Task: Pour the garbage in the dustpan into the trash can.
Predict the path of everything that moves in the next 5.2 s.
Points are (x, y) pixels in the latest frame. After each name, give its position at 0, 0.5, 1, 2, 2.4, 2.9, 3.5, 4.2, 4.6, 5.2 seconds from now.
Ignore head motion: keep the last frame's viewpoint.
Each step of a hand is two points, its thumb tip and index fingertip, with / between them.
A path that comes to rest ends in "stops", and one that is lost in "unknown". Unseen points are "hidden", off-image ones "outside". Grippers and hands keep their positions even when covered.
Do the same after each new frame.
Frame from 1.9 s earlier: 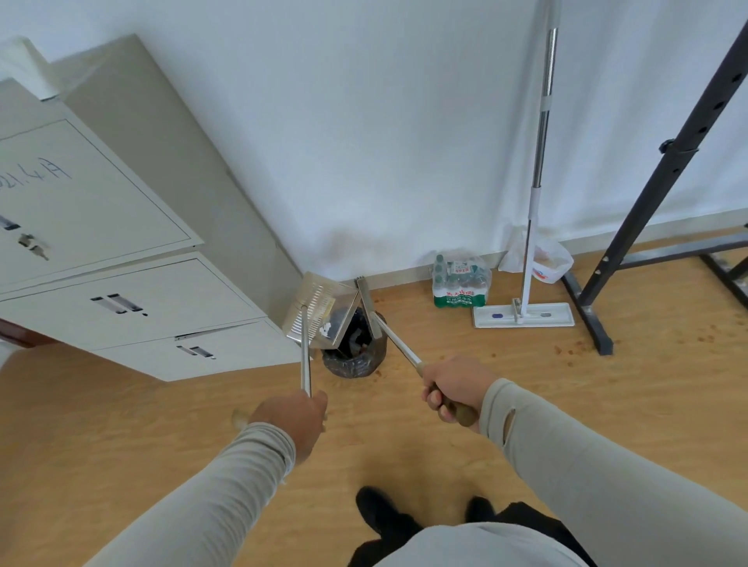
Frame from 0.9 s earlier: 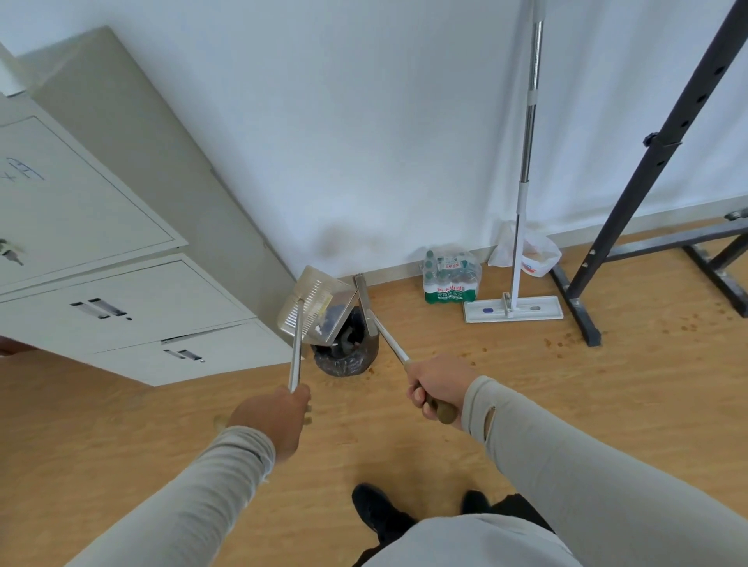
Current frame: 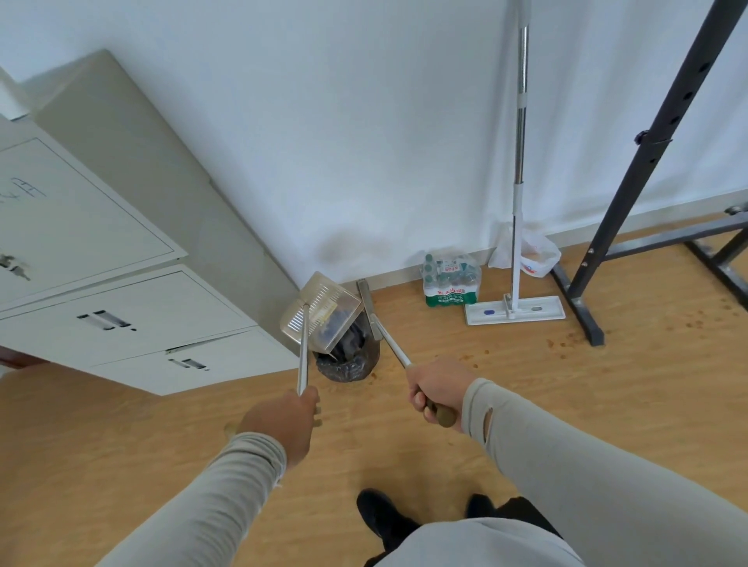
clear long-handled dustpan: (318, 314) (315, 313) (301, 315) (294, 313) (294, 317) (293, 322) (287, 320) (289, 317) (291, 323) (302, 323)
broom with metal shaft and brown grip: (393, 344) (393, 342) (374, 343) (373, 343) (371, 346) (371, 354) (367, 347) (374, 348) (373, 350) (379, 344)
left hand: (296, 422)/(311, 399) (295, 429)/(308, 410) (294, 438)/(304, 417) (294, 437)/(297, 411) (293, 437)/(294, 411) (291, 436)/(288, 413) (284, 432)/(281, 410) (289, 429)/(285, 405) (289, 422)/(284, 399) (287, 411)/(280, 398)
right hand: (416, 386)/(407, 385) (419, 385)/(409, 382) (399, 381)/(389, 382) (397, 383)/(389, 386) (393, 385)/(386, 387) (397, 396)/(389, 398) (393, 390)/(387, 392) (400, 389)/(391, 391) (400, 390)/(391, 390) (405, 386)/(396, 386)

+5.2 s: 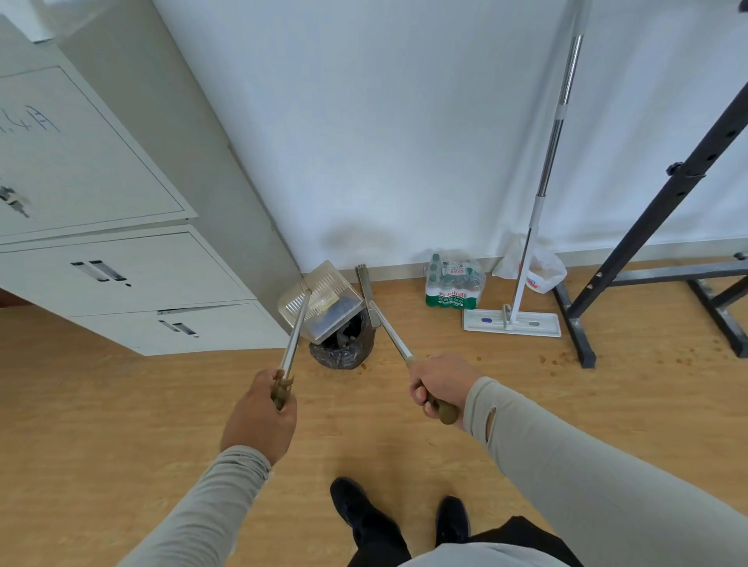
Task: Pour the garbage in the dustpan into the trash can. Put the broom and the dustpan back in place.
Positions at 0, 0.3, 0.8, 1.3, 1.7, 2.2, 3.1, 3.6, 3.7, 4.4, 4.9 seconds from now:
clear long-handled dustpan: (317, 304) (315, 310) (311, 303) (310, 300) (318, 294) (371, 332) (404, 322) (398, 311) stops
broom with metal shaft and brown grip: (395, 337) (394, 333) (392, 339) (392, 346) (397, 338) (464, 333) (454, 297) (457, 298) (462, 298) (447, 294) (459, 275)
left hand: (291, 391)/(286, 377) (277, 382)/(267, 370) (278, 389)/(268, 377) (269, 380)/(264, 373) (255, 333)/(254, 331) (289, 249)/(292, 259) (373, 279)/(373, 284) (378, 285)/(374, 297) (379, 282)/(379, 296) (374, 284)/(379, 280) (382, 281)/(381, 278)
right hand: (416, 383)/(408, 381) (417, 381)/(410, 379) (417, 387)/(412, 385) (416, 397)/(413, 395) (429, 389)/(426, 390) (505, 386)/(501, 390) (495, 336)/(492, 328) (503, 325)/(497, 323) (506, 323)/(501, 324) (484, 312)/(479, 315) (498, 290)/(492, 297)

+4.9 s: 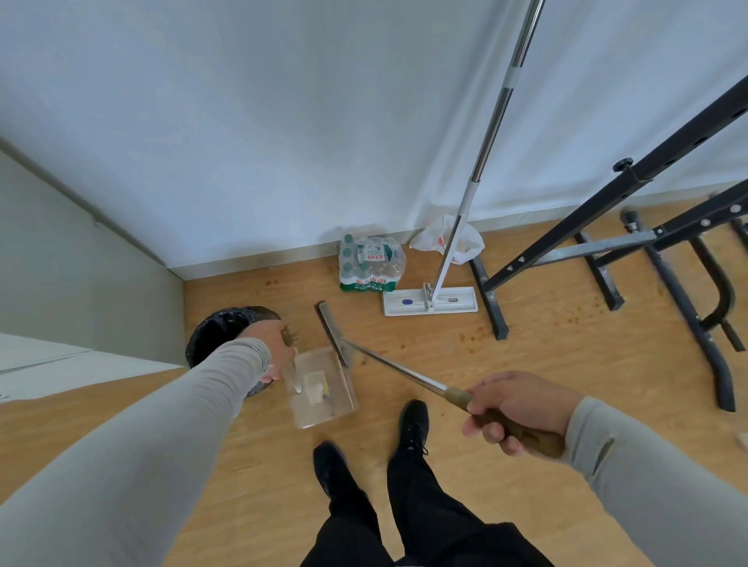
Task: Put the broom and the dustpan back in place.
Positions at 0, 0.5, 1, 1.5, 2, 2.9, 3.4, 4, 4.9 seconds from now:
clear long-handled dustpan: (318, 386) (310, 398) (306, 411) (317, 361) (314, 322) (305, 332) (312, 318) (312, 312) (292, 318)
broom with metal shaft and brown grip: (411, 373) (397, 384) (382, 382) (371, 325) (362, 272) (349, 283) (339, 266) (290, 262) (302, 266)
left hand: (291, 350)/(289, 343) (279, 411)/(281, 402) (279, 390)/(269, 399) (300, 367)/(293, 372) (310, 332)/(304, 333) (315, 344)/(314, 349) (325, 316)/(315, 318) (325, 305)/(305, 296) (325, 303)/(323, 303)
right hand: (474, 411)/(462, 411) (438, 403)/(436, 407) (402, 363)/(385, 376) (399, 329)/(374, 304) (368, 251)/(382, 259) (358, 259)/(370, 265) (334, 236)/(337, 237) (285, 239)/(297, 245) (280, 271)/(302, 278)

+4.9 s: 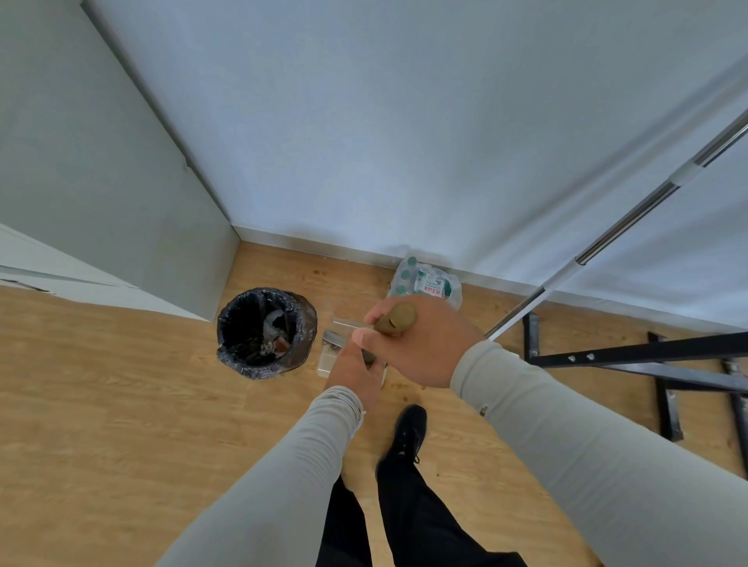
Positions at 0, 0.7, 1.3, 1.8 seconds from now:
clear long-handled dustpan: (339, 354) (335, 349) (339, 355) (369, 388)
left hand: (380, 353)/(377, 349) (376, 352)/(375, 335) (383, 356)/(383, 346) (348, 363)/(356, 338)
right hand: (357, 328)/(374, 335) (366, 318)/(395, 338) (378, 337)/(390, 338) (385, 343)/(388, 350)

